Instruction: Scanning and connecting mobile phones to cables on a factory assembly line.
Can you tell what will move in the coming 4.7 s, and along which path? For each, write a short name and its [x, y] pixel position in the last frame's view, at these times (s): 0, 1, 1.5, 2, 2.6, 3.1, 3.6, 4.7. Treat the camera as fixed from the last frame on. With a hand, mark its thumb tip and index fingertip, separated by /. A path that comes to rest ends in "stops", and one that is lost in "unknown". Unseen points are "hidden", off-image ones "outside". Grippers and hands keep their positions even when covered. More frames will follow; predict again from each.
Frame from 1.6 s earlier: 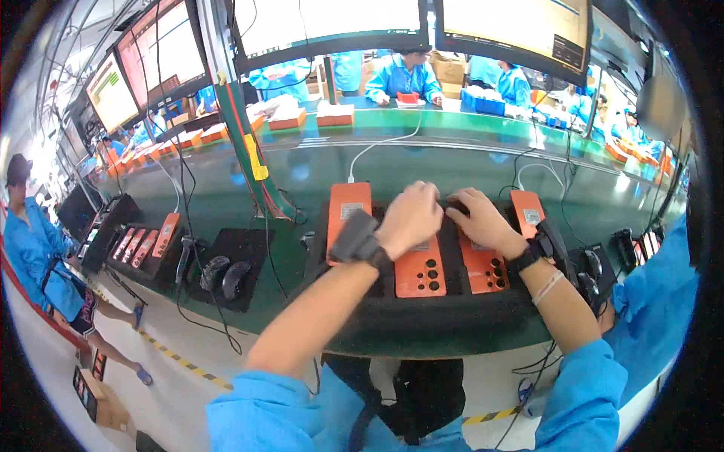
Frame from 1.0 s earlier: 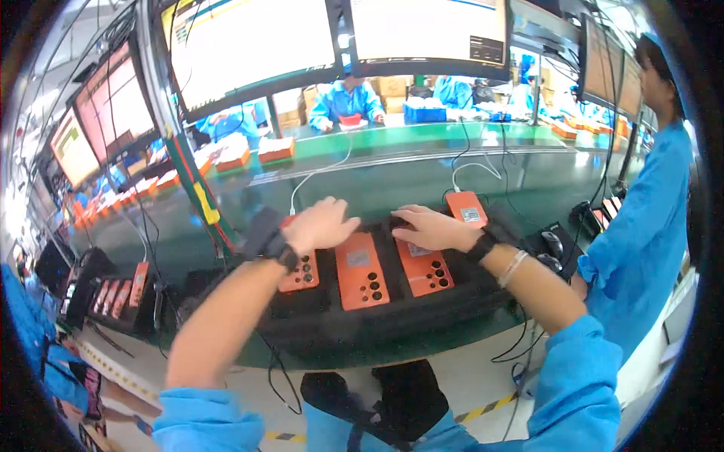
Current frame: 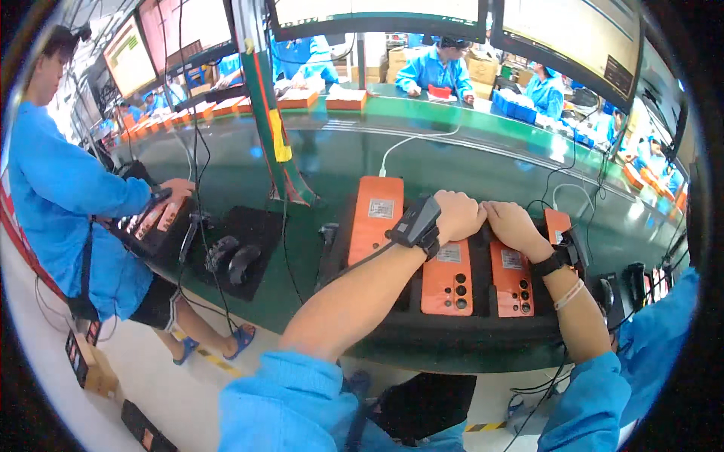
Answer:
right hand: [487, 210]/[486, 210] [348, 396]/[331, 367] [347, 384]/[322, 367] [341, 389]/[316, 371] [348, 386]/[314, 370] [351, 393]/[323, 373] [352, 392]/[325, 375] [350, 390]/[318, 372]

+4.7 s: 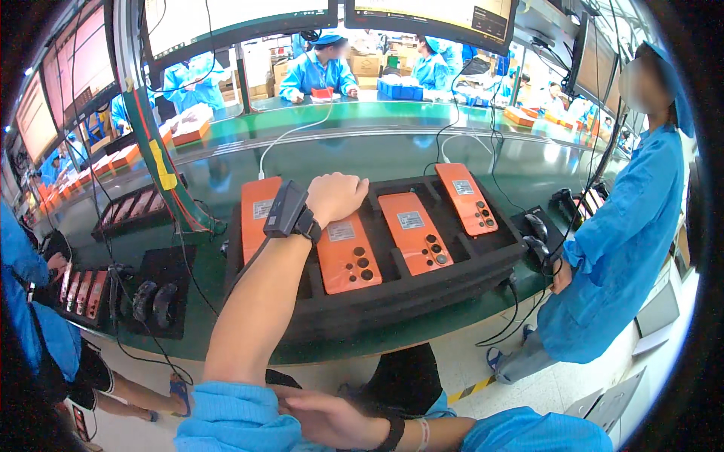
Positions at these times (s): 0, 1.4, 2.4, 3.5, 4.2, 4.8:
orange phone: [259, 217] [259, 217] [259, 217] [287, 237] [288, 257] [288, 257]
white charging cable: [294, 130] [294, 130] [294, 130] [274, 131] [322, 147] [333, 141]
black barcode scanner: [224, 250] [224, 250] hidden hidden hidden [178, 224]
left hand: [365, 182]/[350, 195] [365, 182]/[350, 194] [297, 171]/[285, 169] [273, 202]/[259, 185] [216, 283]/[215, 279] [191, 206]/[192, 226]
right hand: [288, 399]/[251, 391] [289, 389]/[257, 384] [519, 239]/[504, 225] [269, 160]/[272, 164] [320, 222]/[330, 189] [333, 231]/[330, 186]

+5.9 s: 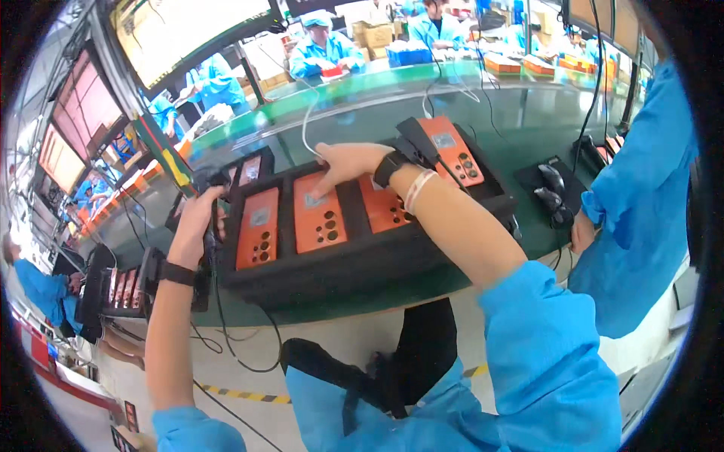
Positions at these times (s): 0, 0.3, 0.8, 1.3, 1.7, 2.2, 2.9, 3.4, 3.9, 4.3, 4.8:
orange phone: [318, 210] [318, 210] [318, 210] [318, 210] [329, 207] [321, 190] [305, 187] [303, 189] [302, 190] [302, 179] [306, 180]
white charging cable: [307, 119] [303, 118] [305, 118] [309, 112] [309, 110] [324, 87] [315, 87] [305, 83] [301, 64] stops
black barcode scanner: [210, 198] hidden hidden hidden hidden hidden hidden hidden [229, 254] [306, 242] [296, 257]
left hand: [219, 186]/[221, 203] [240, 235]/[247, 236] [245, 184]/[246, 181] [324, 208]/[302, 187] [311, 182]/[310, 177] [315, 166]/[321, 149] [284, 163]/[280, 152] [251, 235]/[260, 236] [246, 268]/[246, 263] [325, 262]/[320, 256] [315, 281]/[309, 278]
right hand: [315, 200]/[320, 163] [313, 199]/[321, 165] [305, 176]/[320, 170] [314, 164]/[317, 163] [312, 164]/[315, 160] [311, 118]/[317, 121] [296, 113]/[309, 119] [303, 167]/[299, 115] [317, 176]/[303, 114] [317, 174]/[309, 113] [322, 171]/[312, 114]

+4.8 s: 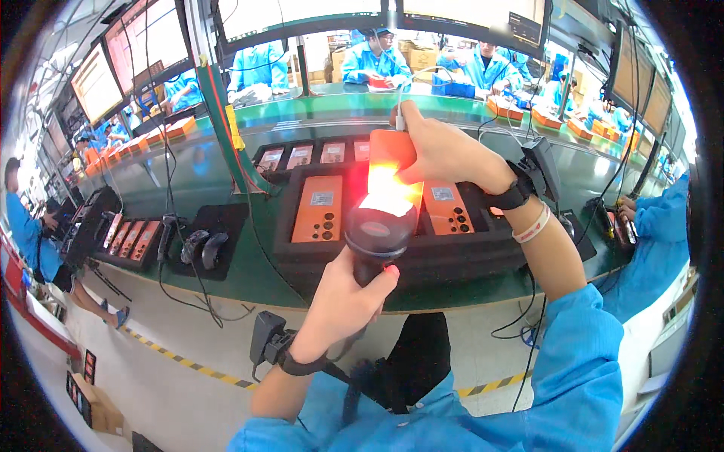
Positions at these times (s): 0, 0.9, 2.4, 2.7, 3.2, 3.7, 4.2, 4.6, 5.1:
orange phone: [496, 208] [496, 208] [496, 208] [496, 197] [496, 187] [497, 202] stops
white charging cable: [414, 75] [406, 83] [396, 91] [387, 117] stops
white charging cable: [504, 132] [504, 132] [504, 132] [504, 129] [504, 126] [502, 124] [543, 171] [586, 172] [521, 142]
black barcode scanner: hidden hidden hidden hidden hidden hidden [537, 268] [563, 222] [491, 192]
left hand: [392, 266]/[384, 263] [395, 275]/[388, 276] [260, 187]/[260, 186] [368, 182]/[362, 165] [431, 170]/[424, 158] [146, 234]/[150, 222] [451, 193]/[439, 157] [454, 196]/[441, 156] [435, 188]/[445, 159]
right hand: [406, 172]/[408, 121] [403, 175]/[405, 122] [383, 139]/[386, 140] [412, 127]/[420, 125] [477, 144]/[484, 157] [482, 145]/[483, 153] [533, 218]/[528, 223] [553, 215]/[559, 210] [479, 198]/[494, 186]

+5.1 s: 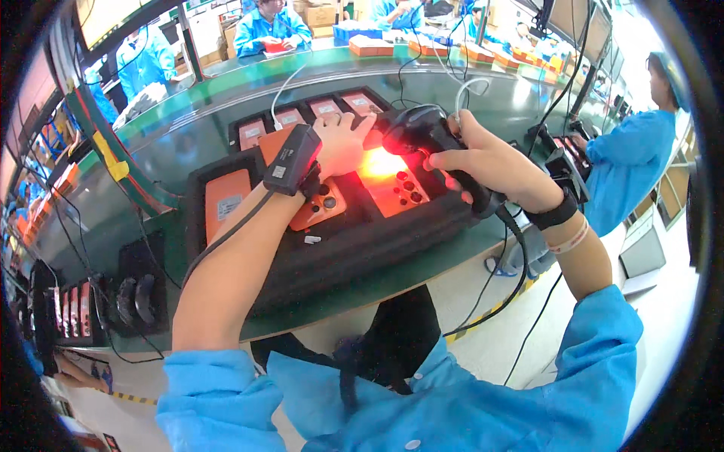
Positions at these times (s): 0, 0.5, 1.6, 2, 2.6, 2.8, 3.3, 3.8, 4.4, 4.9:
orange phone: [390, 179] [390, 179] [390, 179] [390, 179] [392, 165] [395, 146] [425, 151] [426, 151] [378, 146] [378, 146]
white charging cable: [475, 81] [489, 85] [479, 103] [495, 102] [479, 113] [508, 83] [521, 58] [507, 58] [370, 79] [370, 79]
black barcode scanner: [432, 141] [435, 145] [492, 182] hidden hidden hidden hidden hidden hidden hidden
left hand: [364, 150]/[368, 113] [363, 157]/[372, 119] [371, 139]/[348, 128] [365, 151]/[343, 134] [395, 144]/[393, 147] [397, 131]/[388, 112] [433, 142]/[422, 105] [425, 159]/[406, 122] [288, 357]/[272, 345] [173, 288]/[193, 270]
right hand: [432, 160]/[444, 138] [433, 161]/[442, 137] [476, 170]/[469, 166] [475, 128]/[469, 127] [431, 130]/[431, 140] [446, 85]/[445, 100] [448, 73]/[448, 88] [439, 96]/[441, 92] [424, 123]/[423, 105] [496, 162]/[481, 165]

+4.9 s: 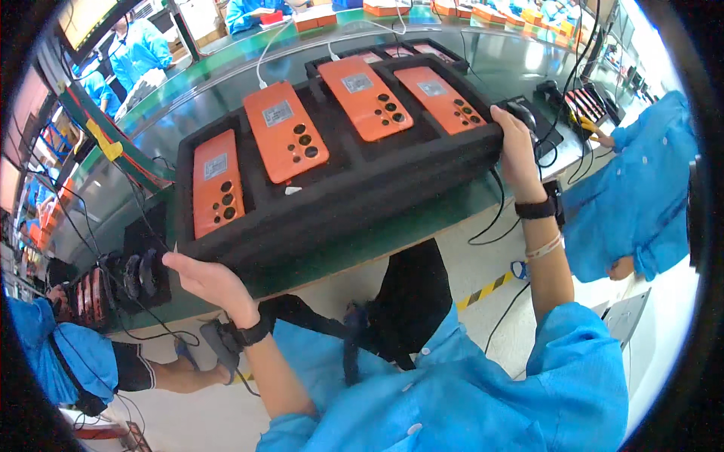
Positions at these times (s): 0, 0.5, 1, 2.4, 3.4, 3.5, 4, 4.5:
left hand: [165, 253]/[188, 236] [204, 276]/[194, 256] [363, 347]/[356, 338] [295, 411]/[302, 406] [466, 360]/[450, 366] [475, 337]/[461, 342] [558, 202]/[549, 207] [537, 162]/[531, 170]
right hand: [498, 110]/[482, 114] [504, 146]/[492, 135] [405, 317]/[410, 287] [252, 48]/[268, 15] [551, 379]/[544, 376] [566, 350]/[560, 351] [589, 131]/[587, 129] [558, 103]/[555, 105]

